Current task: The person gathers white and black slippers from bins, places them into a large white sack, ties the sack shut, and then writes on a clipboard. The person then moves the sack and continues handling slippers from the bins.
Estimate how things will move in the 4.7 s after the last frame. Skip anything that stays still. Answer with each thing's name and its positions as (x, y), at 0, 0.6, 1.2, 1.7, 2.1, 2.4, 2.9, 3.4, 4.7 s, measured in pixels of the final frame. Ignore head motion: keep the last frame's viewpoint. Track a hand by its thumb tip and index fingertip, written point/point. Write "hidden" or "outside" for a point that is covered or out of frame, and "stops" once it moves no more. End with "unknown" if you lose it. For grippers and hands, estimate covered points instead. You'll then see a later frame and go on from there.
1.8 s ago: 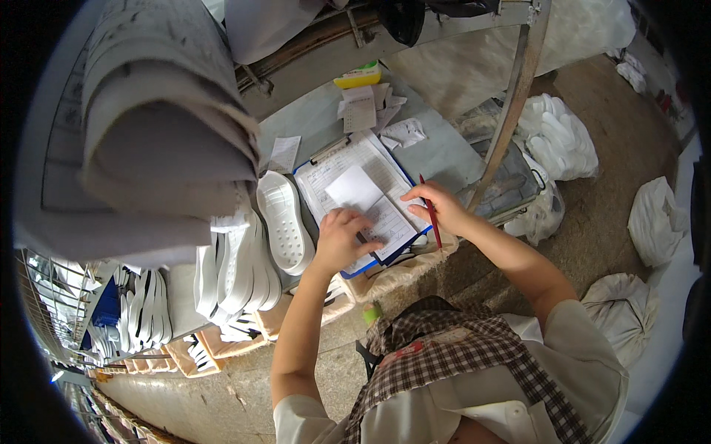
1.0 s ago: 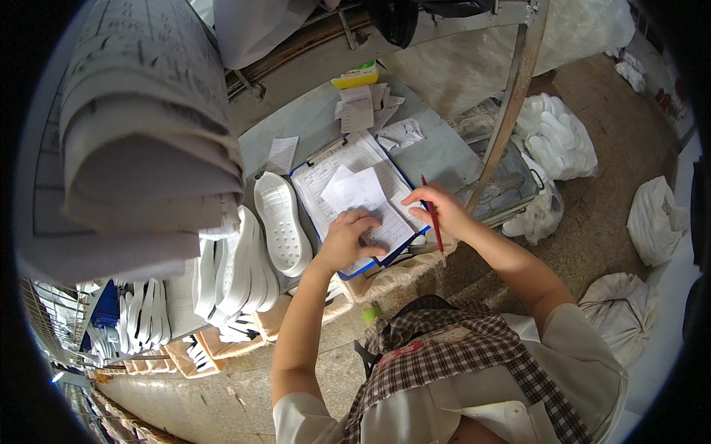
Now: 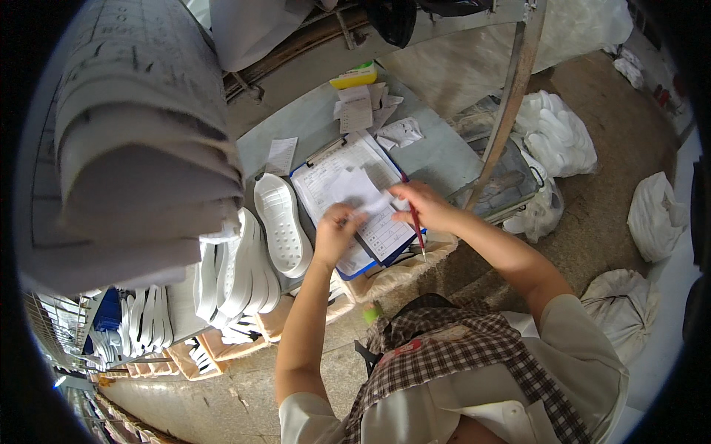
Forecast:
left hand: (363, 218)/(356, 214) (377, 247)/(367, 231) (381, 247)/(371, 234) (383, 251)/(373, 232) (330, 201)/(324, 199) (379, 247)/(372, 233) stops
right hand: (395, 224)/(389, 197) (396, 230)/(387, 208) (403, 238)/(390, 211) (405, 235)/(394, 208) (403, 230)/(392, 202) (402, 232)/(393, 206) (404, 235)/(394, 207) (405, 238)/(393, 208) (399, 234)/(393, 205)

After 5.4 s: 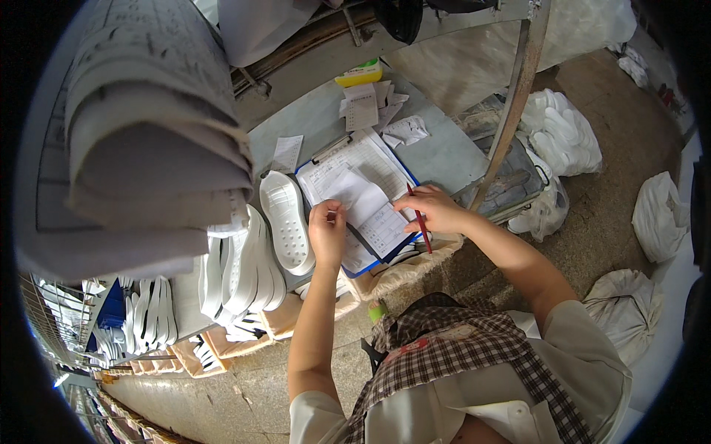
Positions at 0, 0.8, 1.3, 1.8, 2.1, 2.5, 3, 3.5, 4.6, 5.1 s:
red pen: (420, 220) (419, 219) (414, 193) (413, 198) (413, 198) (424, 190) (415, 199) (415, 199) (391, 203) (385, 199)
left hand: (341, 209)/(338, 206) (380, 248)/(368, 226) (383, 251)/(372, 230) (383, 250)/(372, 228) (383, 249)/(372, 229) (341, 214)/(341, 212) (359, 227)/(355, 217) (369, 237)/(363, 227) (363, 218)/(358, 213) (360, 212)/(357, 193)
right hand: (407, 231)/(398, 209) (402, 226)/(399, 205) (380, 204)/(393, 206) (385, 211)/(396, 210) (386, 209)/(398, 209) (390, 199)/(403, 201) (384, 211)/(396, 212) (387, 211)/(398, 210) (385, 206)/(369, 177) (376, 198)/(359, 175)

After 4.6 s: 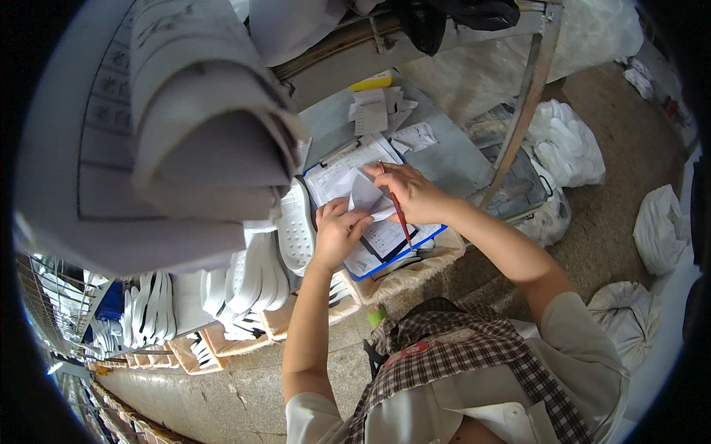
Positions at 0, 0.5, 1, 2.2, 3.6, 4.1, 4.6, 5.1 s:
red pen: (398, 209) (392, 204) (414, 218) (473, 202) (469, 171) (479, 185) (418, 231) (364, 161)
white paper slip: (367, 194) (361, 191) (376, 206) (430, 158) (432, 154) (447, 146) (364, 240) (333, 290)
small receipt notepad: (384, 234) (383, 233) (385, 232) (390, 228) (441, 188) hidden hidden hidden
left hand: (369, 222)/(365, 217) (367, 216)/(365, 197) (369, 226)/(341, 200) (363, 217)/(352, 202) (379, 256)/(386, 220) (366, 241)/(377, 215) (353, 253)/(351, 239) (320, 293)/(320, 286)
right hand: (391, 211)/(377, 182) (384, 203)/(367, 179) (396, 205)/(399, 200) (456, 171)/(457, 173) (451, 163)/(453, 160) (461, 165)/(458, 163) (420, 231)/(423, 214) (382, 170)/(386, 168)

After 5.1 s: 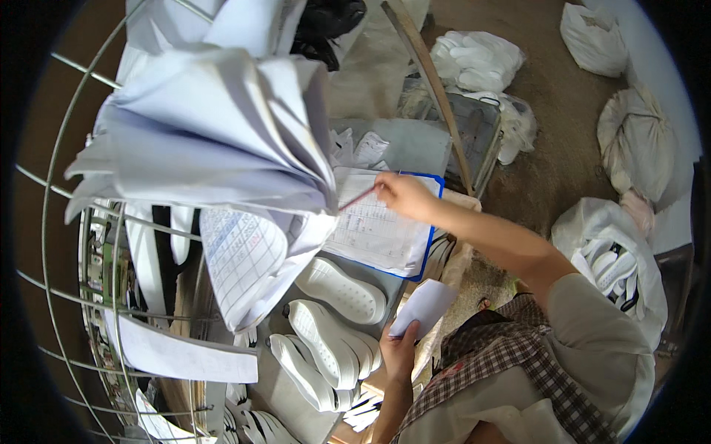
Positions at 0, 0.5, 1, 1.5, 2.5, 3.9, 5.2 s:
white paper slip: (422, 310) (479, 263) (615, 252) (614, 283) hidden hidden hidden
large white sack of slippers: (610, 264) (610, 264) (610, 264) (610, 264) (614, 243) outside (598, 28)
left hand: (415, 322)/(409, 318) (463, 275)/(461, 266) (593, 249)/(592, 241) (585, 274)/(581, 259) (564, 279)/(556, 283) (553, 31)/(544, 32) (586, 24)/(584, 28)
right hand: (381, 190)/(381, 187) (534, 321)/(526, 315) (558, 335)/(555, 330) (627, 274)/(634, 267) (645, 236)/(645, 237) outside (593, 21)/(596, 26)

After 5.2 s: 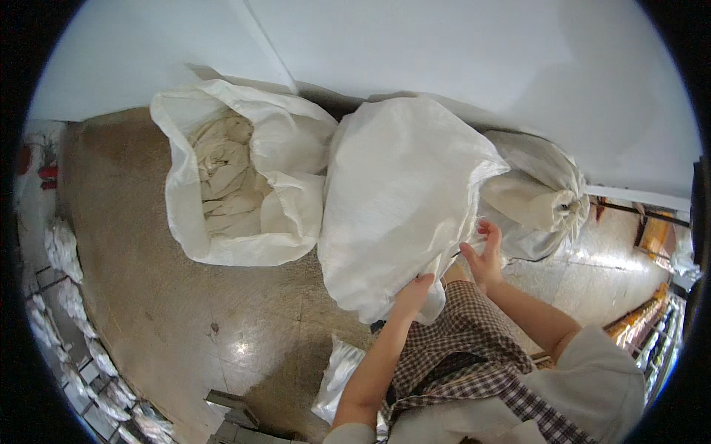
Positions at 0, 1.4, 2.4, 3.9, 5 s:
large white sack of slippers: (400, 202) (441, 183) (438, 171) (437, 182) (427, 186)
left hand: (436, 276)/(429, 273) (442, 254)/(441, 245) (452, 286)/(447, 280) (421, 240)/(422, 237) (388, 223)/(379, 221)
right hand: (445, 258)/(446, 242) (422, 248)/(409, 231) (442, 213)/(443, 195) (441, 218)/(440, 210) (441, 245)/(445, 243)

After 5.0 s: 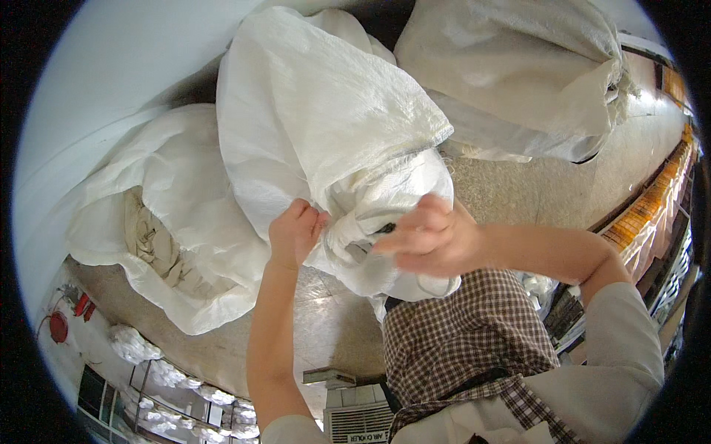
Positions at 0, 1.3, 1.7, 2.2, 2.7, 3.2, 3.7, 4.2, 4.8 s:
large white sack of slippers: (333, 155) (322, 171) (303, 173) (303, 180) (312, 173) (311, 179) (313, 184) (308, 191) (309, 195)
left hand: (325, 215)/(311, 221) (291, 211)/(280, 207) (320, 243)/(322, 234) (337, 280)/(343, 275) (325, 226)/(307, 211) (323, 243)/(321, 232) (349, 260)/(338, 253) (344, 244)/(339, 255) (335, 241)/(333, 250)
right hand: (405, 255)/(410, 252) (387, 286)/(405, 286) (291, 270)/(286, 254) (331, 239)/(325, 227) (324, 204)/(327, 191) (337, 240)/(321, 205) (338, 242)/(330, 224) (317, 242)/(320, 212) (318, 221)/(319, 208)

